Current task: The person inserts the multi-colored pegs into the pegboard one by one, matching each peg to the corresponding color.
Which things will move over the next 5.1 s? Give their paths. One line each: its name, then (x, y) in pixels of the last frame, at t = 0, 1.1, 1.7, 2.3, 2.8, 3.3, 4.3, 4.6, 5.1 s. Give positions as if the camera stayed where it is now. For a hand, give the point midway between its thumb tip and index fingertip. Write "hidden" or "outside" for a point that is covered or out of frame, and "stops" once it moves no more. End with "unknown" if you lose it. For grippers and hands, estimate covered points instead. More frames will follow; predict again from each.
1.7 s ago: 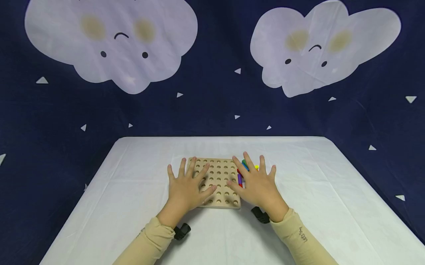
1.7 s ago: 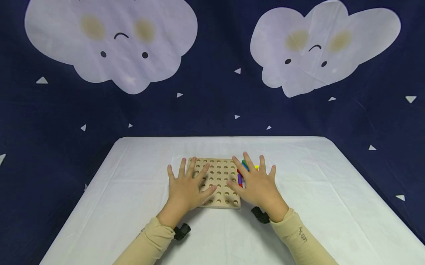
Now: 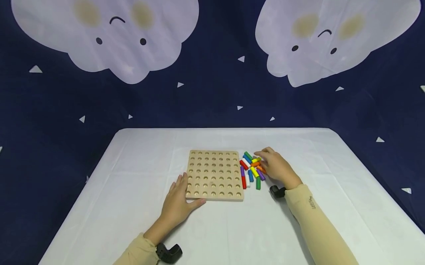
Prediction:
yellow peg: (256, 160) (260, 156) (238, 147) (228, 150) stops
right hand: (257, 159) (260, 160) (237, 149) (227, 153) (227, 153) (229, 151) (254, 170) stops

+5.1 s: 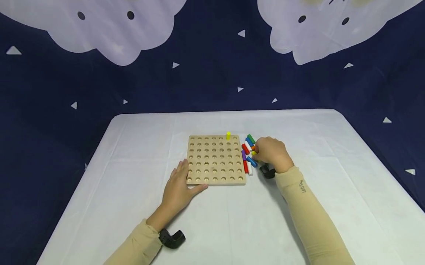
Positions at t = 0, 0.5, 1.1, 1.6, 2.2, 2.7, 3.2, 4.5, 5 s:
yellow peg: (254, 153) (257, 144) (257, 134) (245, 129) (236, 131) (235, 132) stops
right hand: (258, 159) (258, 148) (257, 137) (245, 132) (236, 132) (235, 133) (236, 135) (256, 147) (255, 148)

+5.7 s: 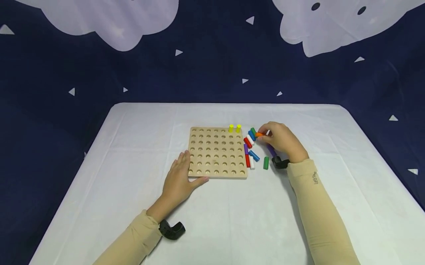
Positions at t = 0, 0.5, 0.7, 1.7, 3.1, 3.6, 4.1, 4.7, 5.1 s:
orange peg: (259, 135) (252, 129) (246, 127) (232, 131) (231, 135) stops
orange peg: hidden hidden hidden hidden (271, 144) (270, 143) (269, 142) (267, 130) (261, 124)
right hand: (259, 137) (251, 132) (245, 131) (231, 134) (266, 131) (273, 142) (272, 144) (267, 132) (260, 128)

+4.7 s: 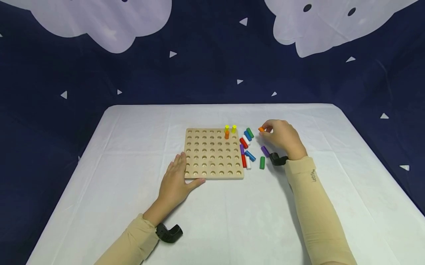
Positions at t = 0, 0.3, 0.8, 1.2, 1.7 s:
orange peg: (262, 130) (256, 125) (243, 124) (237, 129) (236, 132)
right hand: (262, 133) (255, 128) (242, 127) (237, 132) (235, 134)

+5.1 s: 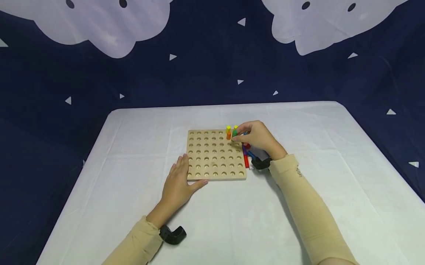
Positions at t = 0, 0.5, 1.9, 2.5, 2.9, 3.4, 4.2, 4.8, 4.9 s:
green peg: (234, 133) (230, 139) stops
green peg: (269, 165) (269, 165) (269, 165) (272, 168) (269, 160) (263, 149) (242, 137) (238, 138) (238, 139)
right hand: (234, 137) (230, 142) (269, 153) (271, 165) (269, 162) (264, 153) (241, 139) (237, 140) (238, 141)

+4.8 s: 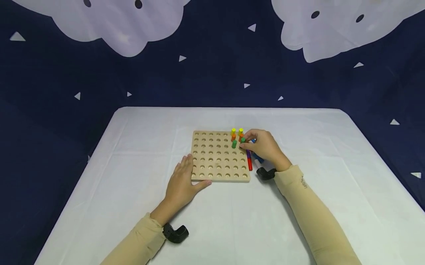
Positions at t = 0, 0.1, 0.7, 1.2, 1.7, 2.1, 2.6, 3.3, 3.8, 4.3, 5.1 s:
purple peg: hidden hidden hidden (269, 147) (264, 145) (258, 138) (249, 139) (238, 145) (235, 148) stops
right hand: (242, 143) (242, 144) (255, 140) (270, 150) (266, 148) (258, 140) (249, 143) (237, 149) (234, 152) (240, 149) (254, 154)

